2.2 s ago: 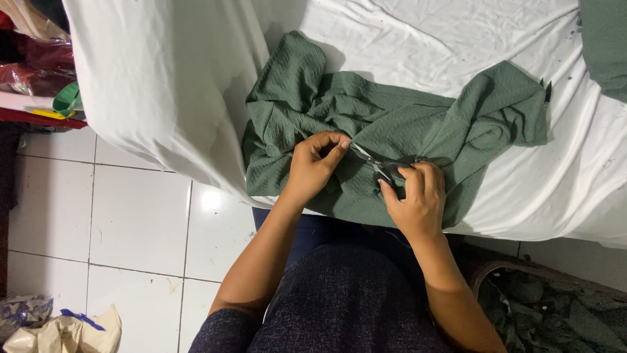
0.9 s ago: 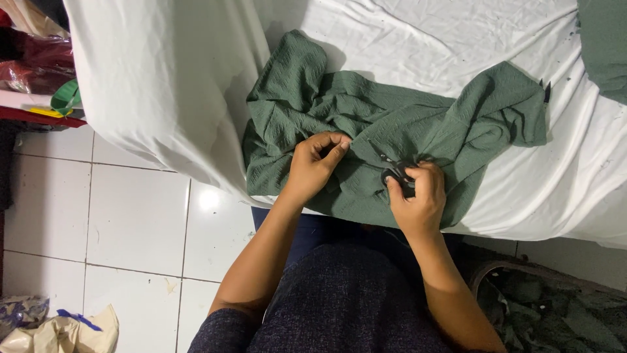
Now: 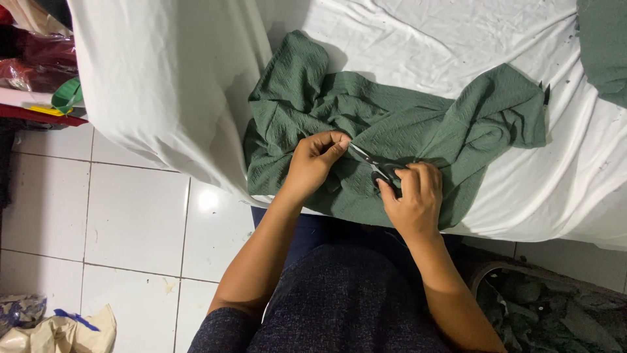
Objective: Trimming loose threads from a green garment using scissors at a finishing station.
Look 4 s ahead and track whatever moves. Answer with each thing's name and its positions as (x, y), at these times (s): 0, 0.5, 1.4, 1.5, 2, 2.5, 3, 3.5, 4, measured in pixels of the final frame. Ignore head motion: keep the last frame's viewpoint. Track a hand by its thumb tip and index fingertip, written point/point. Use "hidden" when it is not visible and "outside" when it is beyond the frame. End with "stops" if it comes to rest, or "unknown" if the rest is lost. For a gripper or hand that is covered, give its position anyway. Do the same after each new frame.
green textured garment: (387, 132) (387, 132) (388, 133) (388, 134) (389, 134) (377, 140) (388, 132) stops
black-handled scissors: (375, 166) (376, 166) (416, 163) (422, 163) (412, 163) (397, 127) (405, 164) (360, 160) (389, 149)
left hand: (346, 141)/(351, 144) (347, 140)/(352, 143) (352, 150)/(349, 141) (347, 149)/(349, 139) (350, 149)/(349, 138) (342, 144)/(342, 133) (349, 154)/(340, 133) stops
right hand: (381, 176)/(398, 175) (381, 175)/(398, 176) (407, 171)/(422, 176) (409, 171)/(423, 178) (409, 167)/(427, 165) (381, 133)/(405, 118) (394, 171)/(413, 160) (359, 158)/(382, 152) (375, 154)/(401, 146)

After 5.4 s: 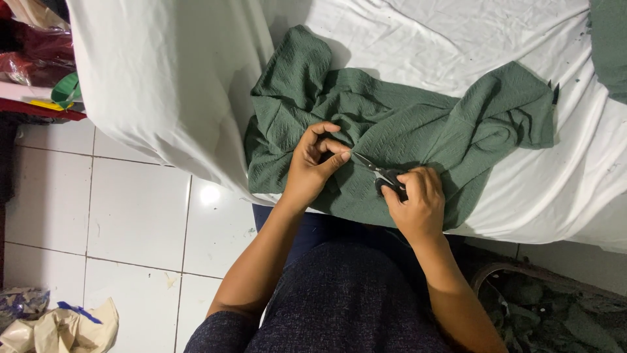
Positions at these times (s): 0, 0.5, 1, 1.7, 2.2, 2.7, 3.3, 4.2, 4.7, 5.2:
green textured garment: (392, 131) (393, 132) (393, 137) (396, 137) (399, 138) (403, 137) (392, 146) (416, 88) (403, 97) (388, 100)
black-handled scissors: (380, 174) (442, 172) (450, 178) (430, 175) (465, 179) (456, 179) (527, 177) (609, 18) (542, 174) (524, 197)
left hand: (349, 154)/(338, 129) (355, 151)/(345, 135) (348, 173)/(348, 164) (375, 193)/(380, 172) (379, 196)/(391, 183) (411, 193)/(411, 189) (313, 174)/(314, 177) (348, 82)/(357, 61) (307, 133)/(344, 123) (302, 147)/(312, 132)
right hand: (384, 181)/(401, 181) (425, 172)/(440, 181) (431, 180)/(439, 187) (414, 175)/(433, 183) (444, 176)/(455, 177) (438, 179)/(448, 179) (509, 171)/(522, 172) (582, 31)/outside (522, 181)/(555, 183) (503, 201)/(540, 204)

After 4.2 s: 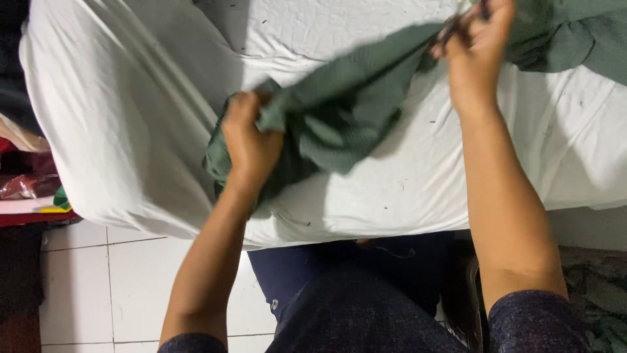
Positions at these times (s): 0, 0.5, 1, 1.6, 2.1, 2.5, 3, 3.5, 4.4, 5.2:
green textured garment: (328, 113) (324, 123) (318, 127) (319, 136) (314, 145) (315, 149) (313, 147) stops
black-handled scissors: (460, 18) (472, 153) (469, 178) (450, 194) (452, 168) (448, 149) (417, 136) (437, 197) (413, 154) (396, 189)
left hand: (269, 124)/(269, 107) (255, 173)/(278, 157) (260, 186)/(264, 171) (267, 182)/(262, 181) (266, 205)/(251, 195) (304, 205)/(301, 192) (358, 213)/(363, 192) (391, 214)/(392, 184) (406, 241)/(415, 229) (300, 226)/(295, 215)
right hand: (448, 31)/(477, 8) (459, 164)/(482, 159) (453, 187)/(484, 180) (431, 204)/(447, 200) (431, 175)/(467, 166) (442, 163)/(465, 152) (415, 148)/(432, 131) (436, 201)/(458, 194) (408, 166)/(432, 148) (379, 189)/(400, 185)

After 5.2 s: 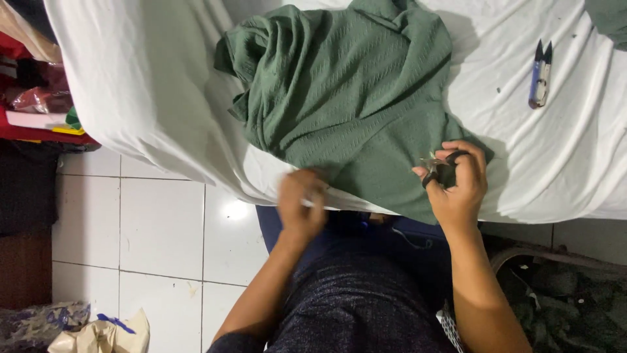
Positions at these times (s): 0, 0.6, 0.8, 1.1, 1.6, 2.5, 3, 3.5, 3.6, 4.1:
green textured garment: (353, 98) (359, 92) (360, 97) (401, 112) (391, 103) (386, 100) (424, 10) (414, 62) (411, 65) (419, 71)
black-handled scissors: (434, 164) (392, 192) (446, 178) (608, 193) (520, 178) (430, 152) (529, 54) (454, 153) (522, 144) (392, 145)
left hand: (318, 187)/(315, 174) (378, 197)/(372, 181) (359, 194)/(361, 175) (313, 158)/(290, 128) (315, 147)/(313, 149) (313, 136)/(291, 88) outside (279, 103)/(276, 101) (282, 112)/(276, 111) (306, 160)/(306, 154)
right hand: (414, 161)/(441, 160) (370, 195)/(396, 184) (425, 182)/(452, 172) (569, 190)/(614, 192) (494, 172)/(541, 167) (414, 163)/(444, 126) (512, 82)/(546, 61) (462, 158)/(484, 148) (523, 142)/(540, 140) (387, 152)/(404, 123)

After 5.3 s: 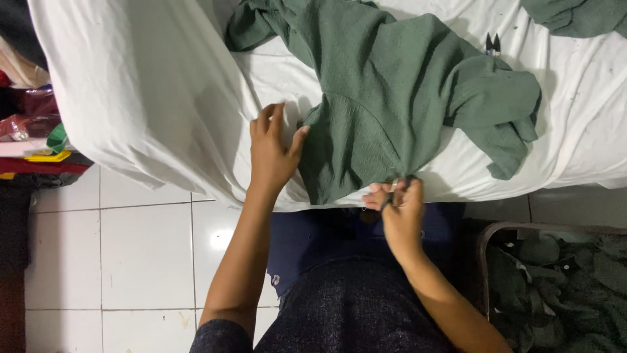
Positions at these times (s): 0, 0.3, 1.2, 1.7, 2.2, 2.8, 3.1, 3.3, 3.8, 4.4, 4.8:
green textured garment: (392, 83) (386, 87) (374, 88) (373, 85) (368, 91) (378, 93) (383, 89) (382, 86) (383, 89) stops
black-handled scissors: (395, 189) (368, 184) (404, 128) (414, 102) (393, 88) (435, 189) (407, 172) (392, 173) (394, 168) (380, 171) (336, 186)
left hand: (306, 128)/(289, 112) (301, 134)/(295, 137) (291, 135)/(283, 125) (311, 109)/(301, 96) (309, 108)/(302, 97) (292, 116)/(293, 109) (297, 144)/(293, 140) (283, 167)/(281, 158) (273, 176)/(269, 162) (270, 158)/(269, 141) (280, 156)/(272, 129)
right hand: (374, 186)/(395, 185) (356, 185)/(376, 184) (397, 130)/(415, 124) (399, 106)/(430, 96) (392, 99)/(406, 87) (410, 199)/(435, 174) (377, 190)/(410, 139) (376, 188)/(404, 144) (381, 177)/(386, 173) (368, 178)/(375, 169) (316, 197)/(340, 172)

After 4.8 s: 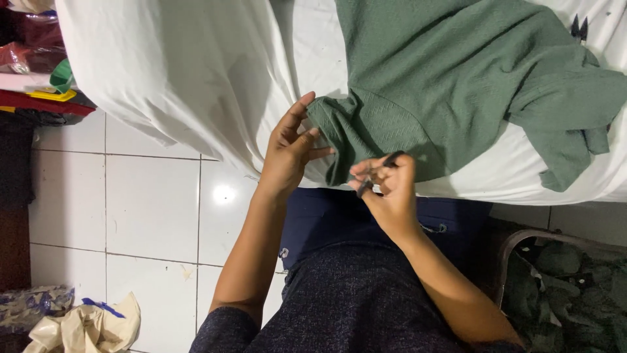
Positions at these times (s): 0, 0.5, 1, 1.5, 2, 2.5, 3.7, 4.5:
green textured garment: (451, 74) (450, 77) (450, 75) (448, 79) (456, 75) (450, 67) (465, 48) outside
black-handled scissors: (374, 174) (358, 167) (346, 182) (410, 196) (403, 179) (459, 193) (466, 100) hidden
left hand: (315, 132)/(310, 98) (336, 184)/(303, 145) (342, 185)/(313, 146) (343, 171)/(327, 138) (364, 168)/(364, 143) (349, 164)/(351, 145) outside outside
right hand: (349, 182)/(381, 159) (343, 174)/(368, 156) (337, 174)/(349, 166) (379, 196)/(401, 189) (375, 170)/(404, 166) (422, 179)/(457, 178) (464, 119)/(504, 102) unknown

